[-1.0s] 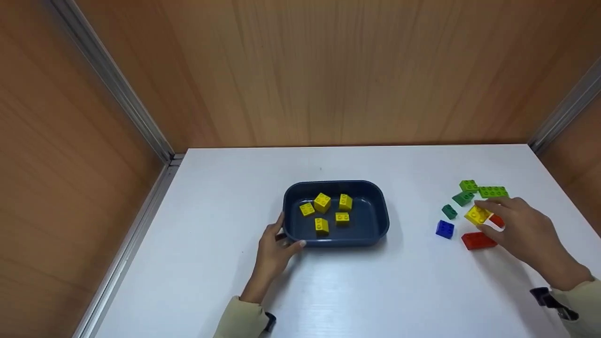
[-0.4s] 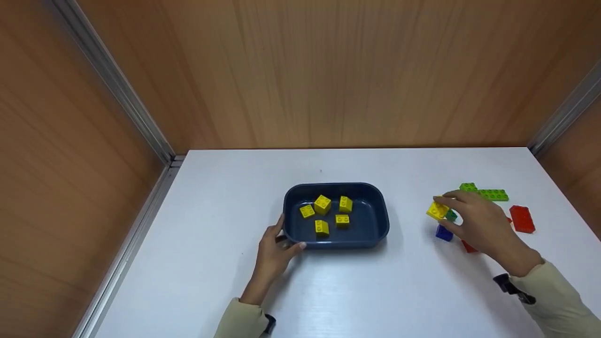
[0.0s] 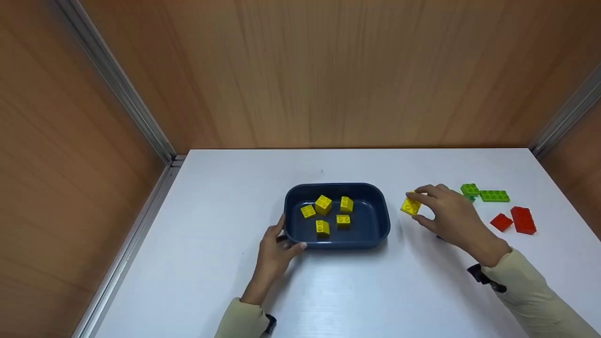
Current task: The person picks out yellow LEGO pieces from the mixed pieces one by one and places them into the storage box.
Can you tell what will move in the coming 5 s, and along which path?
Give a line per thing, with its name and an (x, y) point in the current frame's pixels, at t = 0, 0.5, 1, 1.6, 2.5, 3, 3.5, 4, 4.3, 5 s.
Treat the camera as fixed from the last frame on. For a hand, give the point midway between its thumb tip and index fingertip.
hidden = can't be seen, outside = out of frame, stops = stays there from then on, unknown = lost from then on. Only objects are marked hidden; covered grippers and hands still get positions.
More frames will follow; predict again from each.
yellow LEGO brick: (410, 206) (393, 205) (381, 203) (370, 205) (361, 204) (359, 205) (358, 210) (356, 212) stops
right hand: (406, 208) (388, 206) (376, 206) (365, 207) (355, 204) (352, 206) (352, 208) (349, 211) stops

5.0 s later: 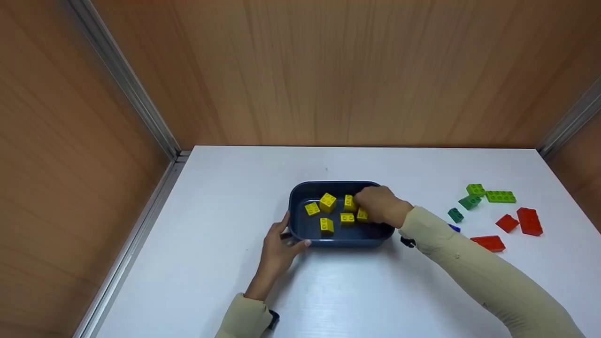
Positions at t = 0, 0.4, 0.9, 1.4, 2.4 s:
right hand: (357, 212) (357, 212) (357, 211) (358, 210) (382, 202)

